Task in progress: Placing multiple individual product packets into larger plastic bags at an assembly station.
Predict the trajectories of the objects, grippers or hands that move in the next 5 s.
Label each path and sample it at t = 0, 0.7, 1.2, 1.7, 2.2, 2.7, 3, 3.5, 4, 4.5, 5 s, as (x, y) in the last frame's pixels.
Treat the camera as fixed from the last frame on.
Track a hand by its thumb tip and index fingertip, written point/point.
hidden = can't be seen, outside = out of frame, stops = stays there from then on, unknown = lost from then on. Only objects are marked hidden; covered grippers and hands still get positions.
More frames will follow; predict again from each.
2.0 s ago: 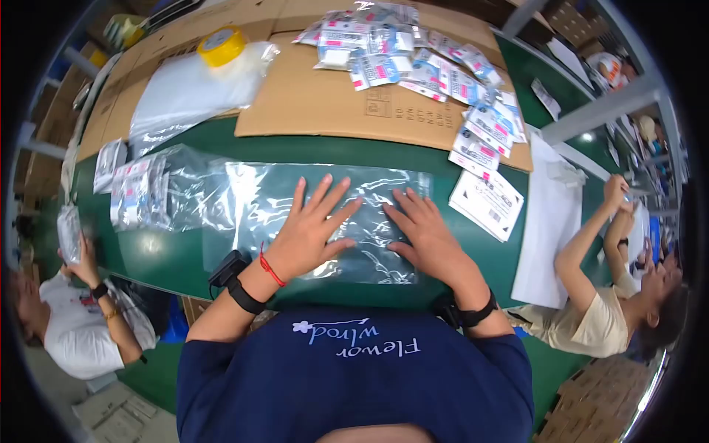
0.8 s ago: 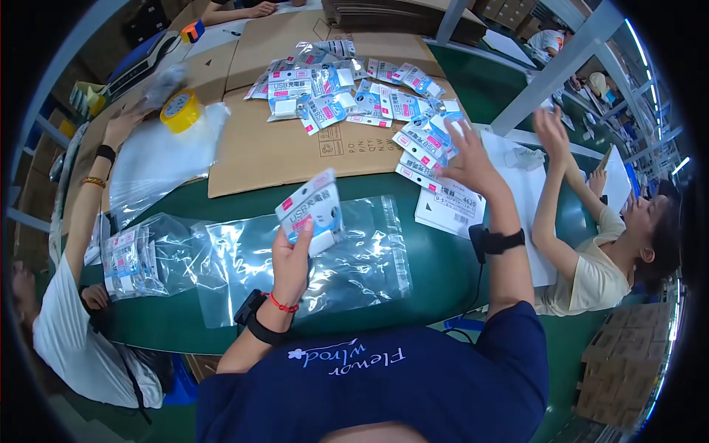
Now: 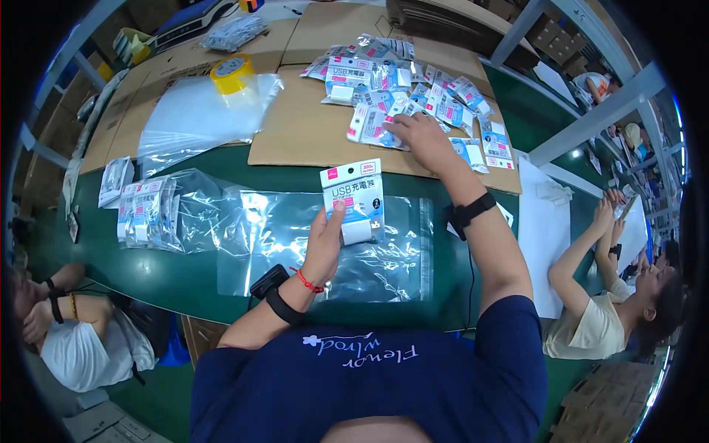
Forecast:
stack of USB charger packets: (354, 203) (355, 204) (355, 205) (354, 213) (379, 210) (352, 240) (352, 229) (351, 232) (353, 232) (349, 221) (349, 218)
USB charger packet: (374, 125) (363, 132) (364, 138) (357, 172) (386, 199) hidden hidden hidden hidden hidden hidden
USB charger packet: hidden hidden (413, 128) (413, 128) (413, 128) (413, 128) (413, 128) (401, 128) (371, 122) (386, 142) (350, 227)
left hand: (339, 203)/(352, 197) (333, 199)/(352, 196) (333, 200)/(353, 198) (334, 196)/(355, 190) (371, 231)/(369, 205) (341, 213)/(362, 202) (342, 214)/(342, 194) (342, 215)/(341, 196) (345, 217)/(344, 196) (333, 204)/(336, 183) (339, 201)/(335, 180)
right hand: (403, 145)/(391, 128) (376, 165)/(362, 134) (358, 170)/(348, 141) (358, 233)/(345, 184) (395, 201)/(383, 190) (384, 258)/(349, 255) (397, 249)/(374, 234) (423, 195)/(414, 175) (387, 150)/(377, 131) (385, 169)/(384, 130) (362, 275)/(341, 245)

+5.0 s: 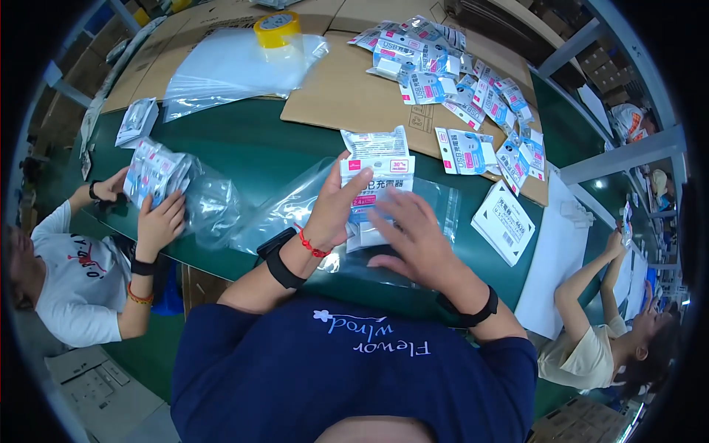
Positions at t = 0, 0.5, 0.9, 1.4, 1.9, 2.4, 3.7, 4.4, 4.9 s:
large clear plastic bag: (338, 221) (333, 222) (307, 185) (310, 184) (325, 207) (336, 192) (329, 199) (309, 186) (321, 196)
stack of USB charger packets: (377, 190) (450, 207) (452, 225) (437, 224) (407, 244) (381, 207) (320, 191) (293, 170) (292, 176)
USB charger packet: (377, 199) (450, 209) (454, 231) (438, 229) (408, 250) (381, 211) (319, 189) (293, 165) (291, 171)
left hand: (370, 171)/(369, 149) (390, 235)/(391, 189) (306, 170)/(292, 141) (372, 194)/(363, 193) (403, 229)/(401, 222) (389, 284)/(402, 269) (405, 297)/(416, 282) (384, 255)/(401, 223) (380, 256)/(370, 249)
right hand: (379, 251)/(365, 217) (461, 204)/(456, 187) (468, 215)/(461, 203) (445, 212)/(442, 201) (400, 231)/(394, 220) (389, 200)/(379, 193) (339, 190)/(341, 176) (323, 167)/(326, 154) (318, 174)/(323, 157)

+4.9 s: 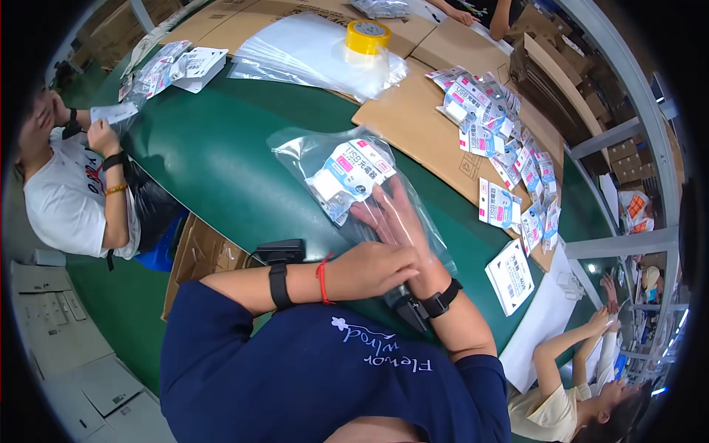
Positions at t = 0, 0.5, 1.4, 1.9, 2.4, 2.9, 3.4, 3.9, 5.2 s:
large clear plastic bag: (366, 205) (375, 215) (372, 221) (383, 221) stops
stack of USB charger packets: (350, 177) (335, 176) (344, 174) (332, 168) (340, 172) stops
stack of USB charger packets: hidden hidden hidden hidden hidden (397, 186) (421, 220) (436, 188) (441, 247)
USB charger packet: (352, 172) (339, 170) (344, 172) (333, 168) (340, 171) stops
left hand: (415, 275)/(407, 266) (444, 334)/(443, 324) (375, 218)/(385, 181) (381, 223)/(386, 185) (436, 261)/(446, 221) (388, 191)/(398, 181) (406, 221)/(409, 220) (428, 187)/(443, 187) (430, 250)/(432, 238)
right hand: (378, 184)/(379, 169) (365, 181)/(368, 162) (391, 221)/(385, 201) (431, 267)/(420, 260) (481, 228)/(501, 200) (522, 242)/(539, 221) (509, 240)/(530, 218) (500, 244)/(510, 225) (448, 255)/(466, 222)

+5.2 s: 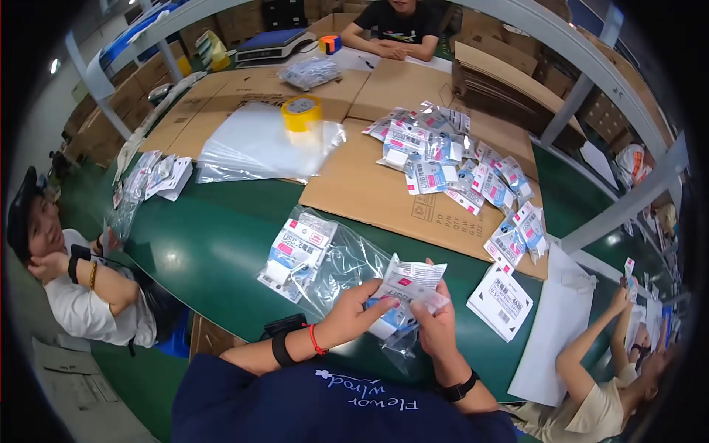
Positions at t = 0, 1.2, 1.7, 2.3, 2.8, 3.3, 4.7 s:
large clear plastic bag: (343, 277) (343, 277) (343, 277) (343, 277) (343, 277) (343, 277) (357, 289)
stack of USB charger packets: (404, 297) (422, 302) (431, 294) (456, 303) (459, 302) (436, 303) (463, 346)
left hand: (392, 303)/(395, 291) (405, 316)/(408, 282) (280, 365)/(257, 372) outside (384, 353)/(393, 325) (420, 313)/(423, 295) (411, 336)/(404, 326)
right hand: (412, 302)/(428, 263) (438, 292)/(440, 273) (440, 283)/(442, 266) (455, 290)/(453, 275) (468, 291)/(464, 276) (443, 300)/(449, 272) (472, 337)/(471, 314)

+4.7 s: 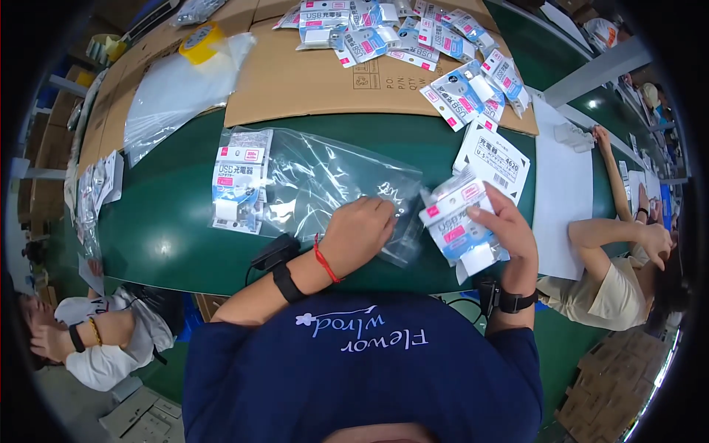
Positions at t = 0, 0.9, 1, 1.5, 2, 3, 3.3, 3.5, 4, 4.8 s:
stack of USB charger packets: (463, 226) (398, 218) (392, 221) (322, 204) (281, 189) (248, 162) (236, 164) (240, 169) stops
stack of USB charger packets: hidden hidden hidden hidden hidden hidden hidden hidden (350, 134) (402, 219)
USB charger packet: (366, 44) (366, 44) (366, 44) (366, 44) (366, 44) (366, 44) (366, 44) (366, 44) (366, 44) (369, 66)
left hand: (399, 226)/(387, 216) (400, 252)/(395, 247) (400, 252)/(395, 247) (400, 265)/(403, 257) (410, 275)/(409, 265) (297, 173)/(278, 138) (268, 168)/(250, 134) (357, 229)/(362, 184) (348, 168)/(330, 129) (368, 245)/(391, 220)
right hand: (470, 212)/(463, 185) (399, 222)/(384, 182) (394, 209)/(381, 175) (331, 194)/(321, 162) (312, 185)/(315, 173) (356, 202)/(344, 191) (423, 173)/(419, 160) (442, 140)/(447, 121) (378, 183)/(345, 145) (398, 85)/(384, 70)

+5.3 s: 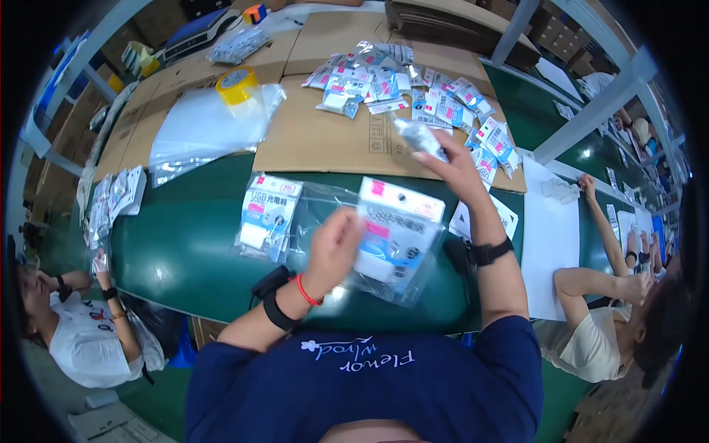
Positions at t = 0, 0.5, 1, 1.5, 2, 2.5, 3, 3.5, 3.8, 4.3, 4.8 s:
stack of USB charger packets: (393, 235) (375, 224) (391, 211) (354, 241) (339, 243) (321, 250) (305, 248) (336, 229) (374, 225) (381, 233) (474, 218)
USB charger packet: (420, 138) (383, 187) (396, 204) hidden hidden hidden hidden hidden hidden hidden hidden
USB charger packet: (483, 164) (483, 164) (483, 164) (483, 164) (434, 146) (382, 134) (386, 137) (428, 174) (384, 226) (384, 245) (474, 225)
left hand: (361, 222)/(365, 226) (350, 207)/(360, 203) (370, 231)/(360, 199) (330, 218)/(343, 191) (315, 235)/(316, 194) (295, 244)/(297, 202) (273, 227)/(292, 205) (298, 195)/(329, 179) (339, 200)/(355, 170) (370, 220)/(356, 178) (401, 262)/(388, 256)
right hand: (417, 157)/(417, 130) (382, 247)/(377, 201) (409, 223)/(399, 194) (392, 262)/(360, 251) (417, 180)/(419, 156) (418, 166)/(401, 139) (383, 165)/(372, 142) (403, 240)/(405, 195) (390, 273)/(369, 247) (403, 240)/(400, 203) (484, 213)/(477, 200)

